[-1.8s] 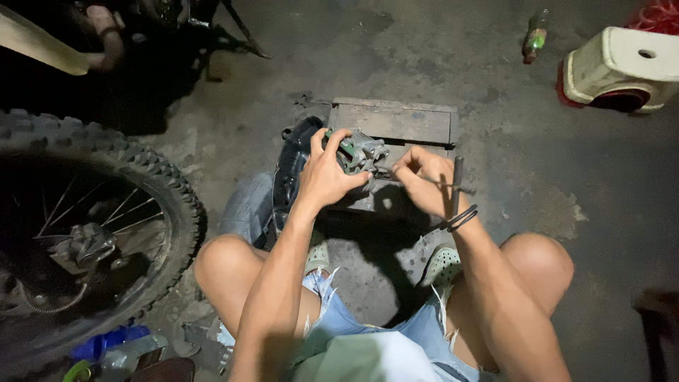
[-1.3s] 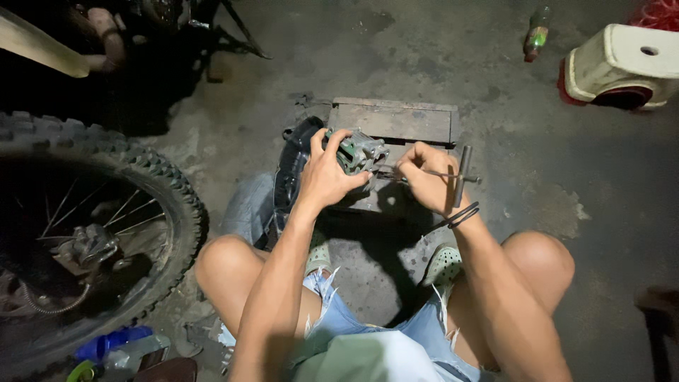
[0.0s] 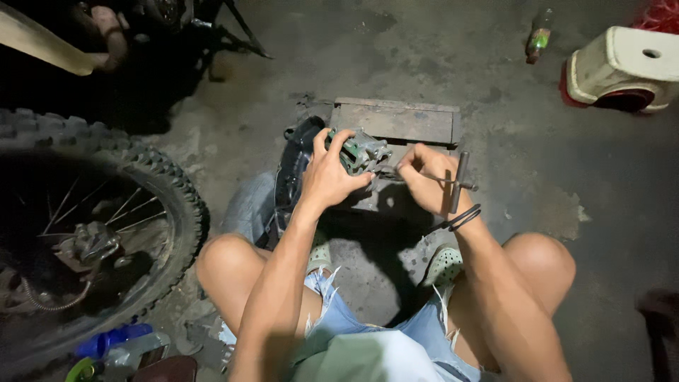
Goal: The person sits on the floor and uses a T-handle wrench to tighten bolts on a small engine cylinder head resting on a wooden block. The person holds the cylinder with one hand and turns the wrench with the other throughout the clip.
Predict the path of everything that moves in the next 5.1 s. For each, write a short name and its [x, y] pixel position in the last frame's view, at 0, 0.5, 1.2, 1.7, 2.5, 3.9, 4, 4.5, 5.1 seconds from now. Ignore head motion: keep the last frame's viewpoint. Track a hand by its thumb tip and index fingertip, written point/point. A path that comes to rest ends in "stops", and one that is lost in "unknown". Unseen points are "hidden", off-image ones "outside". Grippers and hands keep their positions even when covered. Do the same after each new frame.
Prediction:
T-handle wrench: [439, 179] [424, 194] [430, 186] [432, 182] [435, 181] [426, 190] [430, 186] [434, 182] [429, 185]

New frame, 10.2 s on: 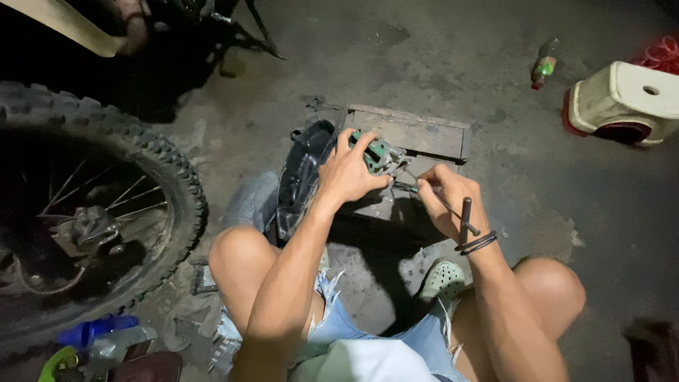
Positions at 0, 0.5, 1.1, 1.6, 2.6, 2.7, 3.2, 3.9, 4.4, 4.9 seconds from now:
T-handle wrench: [448, 207] [454, 210] [446, 213] [444, 217] [462, 206] stops

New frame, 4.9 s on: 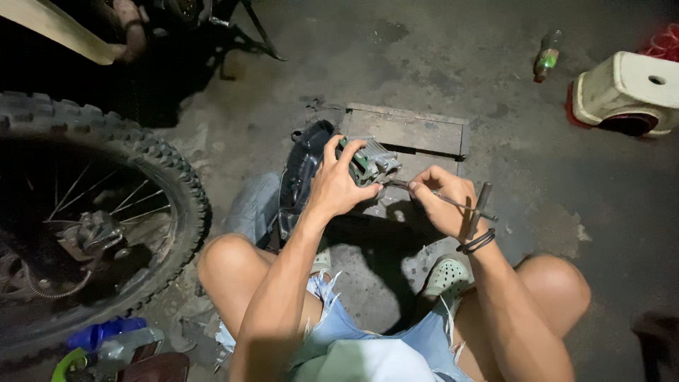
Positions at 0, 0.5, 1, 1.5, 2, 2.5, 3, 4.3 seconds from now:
finned metal engine cylinder: [369, 162] [369, 163] [368, 162] [369, 163] [369, 162] [370, 162] [368, 161] [390, 165]
T-handle wrench: [457, 205] [454, 206] [456, 205] [446, 214] [456, 208] [457, 209] [442, 213] [439, 199]
left hand: [378, 190]/[365, 145] [379, 191]/[365, 145] [378, 190]/[364, 146] [378, 190]/[364, 144] [378, 190]/[364, 145] [378, 190]/[364, 145] [378, 189]/[364, 144] [401, 192]/[389, 150]

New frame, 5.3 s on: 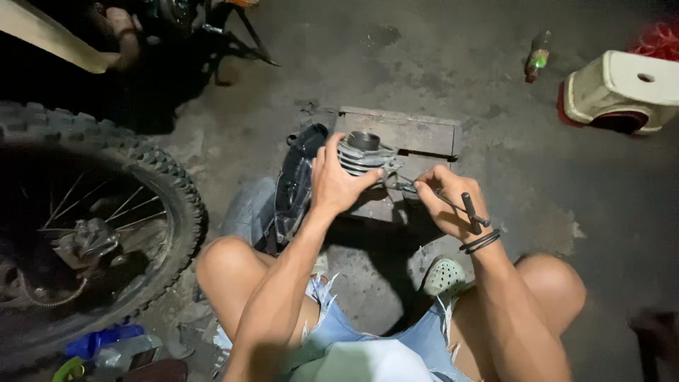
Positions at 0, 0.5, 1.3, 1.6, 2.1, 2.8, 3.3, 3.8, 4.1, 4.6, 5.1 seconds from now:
finned metal engine cylinder: [364, 157] [355, 159] stops
T-handle wrench: [451, 205] [442, 212] [421, 203] stops
left hand: [381, 177]/[344, 134] [369, 168]/[337, 135] [364, 165]/[335, 135] [365, 166]/[335, 136] [364, 171]/[336, 137] stops
right hand: [417, 186]/[420, 186] [408, 194]/[409, 195] [392, 185]/[394, 191] stops

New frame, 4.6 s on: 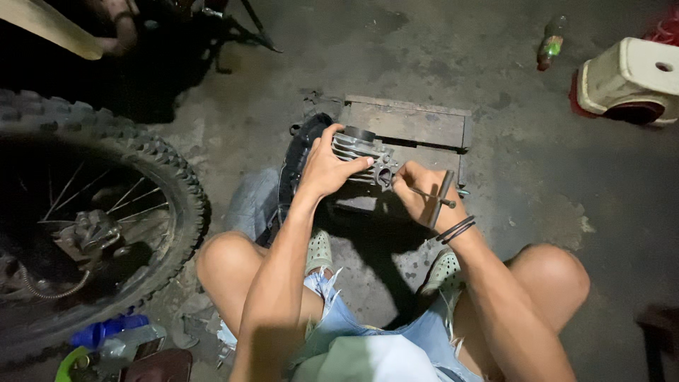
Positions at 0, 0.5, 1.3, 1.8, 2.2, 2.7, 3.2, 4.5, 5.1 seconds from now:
T-handle wrench: [426, 194] [430, 194] [434, 191] [434, 199] stops
left hand: [372, 165]/[343, 129] [372, 166]/[342, 129] [369, 170]/[342, 132] [366, 180]/[338, 138] [365, 182]/[337, 139] [366, 179]/[339, 137] [366, 182]/[338, 139] [369, 186]/[342, 139] [370, 186]/[342, 140]
right hand: [397, 180]/[399, 187] [402, 178]/[402, 184] [402, 177]/[405, 184] [397, 189]/[398, 192] [402, 188]/[402, 192] [402, 186]/[405, 191] [399, 195]/[403, 199] [400, 191]/[402, 200] [402, 188]/[404, 194]

